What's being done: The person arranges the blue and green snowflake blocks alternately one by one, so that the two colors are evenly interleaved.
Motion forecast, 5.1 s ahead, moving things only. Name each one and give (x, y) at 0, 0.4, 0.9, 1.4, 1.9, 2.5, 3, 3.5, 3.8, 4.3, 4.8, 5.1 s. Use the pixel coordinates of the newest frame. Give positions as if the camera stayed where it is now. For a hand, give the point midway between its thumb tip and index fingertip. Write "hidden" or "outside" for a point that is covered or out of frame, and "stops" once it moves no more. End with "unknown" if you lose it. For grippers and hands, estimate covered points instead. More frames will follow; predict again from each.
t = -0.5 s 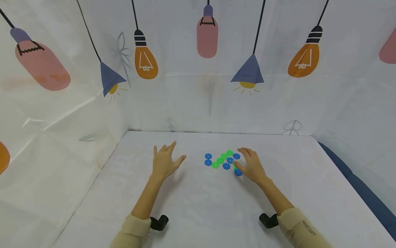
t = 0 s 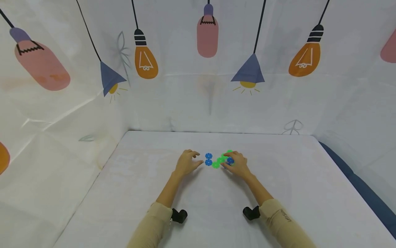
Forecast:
blue snowflake block: (209, 163) (208, 162) (209, 162) (209, 163) (207, 163) (207, 164) (207, 163) (206, 164) (205, 165) (204, 165) (177, 167) (151, 172)
left hand: (201, 160) (207, 164) (209, 164) (209, 165) (208, 165) (207, 167) (207, 166) (206, 167) (204, 168) (203, 167) (175, 170) (149, 176)
right hand: (224, 161) (217, 164) (216, 167) (217, 168) (216, 168) (218, 171) stops

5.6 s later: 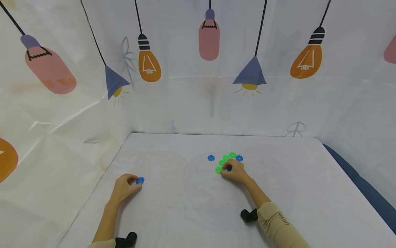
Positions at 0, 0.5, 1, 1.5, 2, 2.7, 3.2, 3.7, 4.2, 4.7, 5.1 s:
green snowflake block: (219, 170) (208, 168) (174, 169) (151, 182) (147, 184) stops
right hand: (223, 173) (213, 170) (176, 172) (152, 185) (148, 187) (149, 186) (168, 173) (210, 160) (214, 161) stops

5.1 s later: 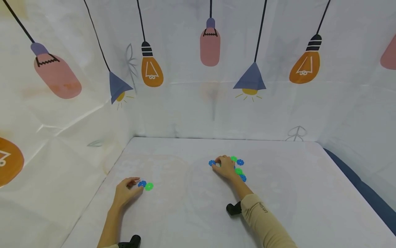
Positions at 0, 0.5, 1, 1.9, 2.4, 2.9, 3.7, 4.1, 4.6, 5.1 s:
blue snowflake block: (212, 163) (212, 163) (212, 163) (199, 166) (177, 174) (161, 186) (156, 190) stops
left hand: (139, 185) (146, 186) (148, 189) stops
right hand: (215, 165) (215, 165) (215, 166) (202, 168) (178, 178) (161, 189) (156, 194) (156, 194) (156, 193) (171, 185)

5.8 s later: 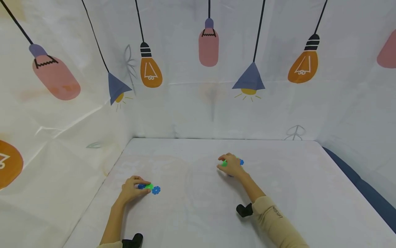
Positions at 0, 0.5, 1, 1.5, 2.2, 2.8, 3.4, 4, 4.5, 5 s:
green snowflake block: (224, 164) (222, 167) (223, 168) (223, 168) (223, 168) (223, 168) (223, 168) (223, 168) (222, 167) (196, 174)
left hand: (148, 190) (147, 190) (148, 190) (148, 190) (148, 189) (156, 189) (156, 190) (156, 193) stops
right hand: (219, 165) (226, 169) (226, 170) (227, 171) (227, 171) (227, 171) (227, 171) (227, 171) (226, 170) (199, 177)

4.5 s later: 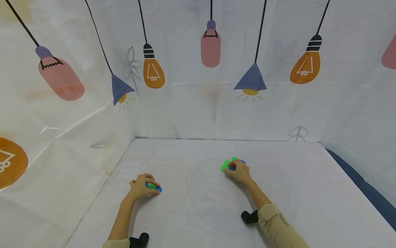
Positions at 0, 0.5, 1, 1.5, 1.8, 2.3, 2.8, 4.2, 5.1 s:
green snowflake block: (224, 167) (198, 174) (174, 186) (165, 194) stops
right hand: (227, 170) (201, 177) (175, 189) (167, 197) (165, 197) (165, 196) (165, 195) (235, 170) (235, 176)

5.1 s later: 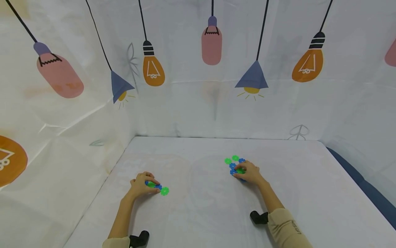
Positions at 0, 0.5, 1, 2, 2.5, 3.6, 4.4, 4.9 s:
blue snowflake block: (233, 172) (233, 172) (233, 171) (231, 176) (231, 177) (230, 177) (227, 177) (193, 183)
left hand: (158, 191) (158, 190) (158, 191) (158, 191) (158, 191) (165, 192) stops
right hand: (236, 175) (236, 175) (233, 175) (234, 178) (234, 180) (234, 180) (229, 180) (195, 187)

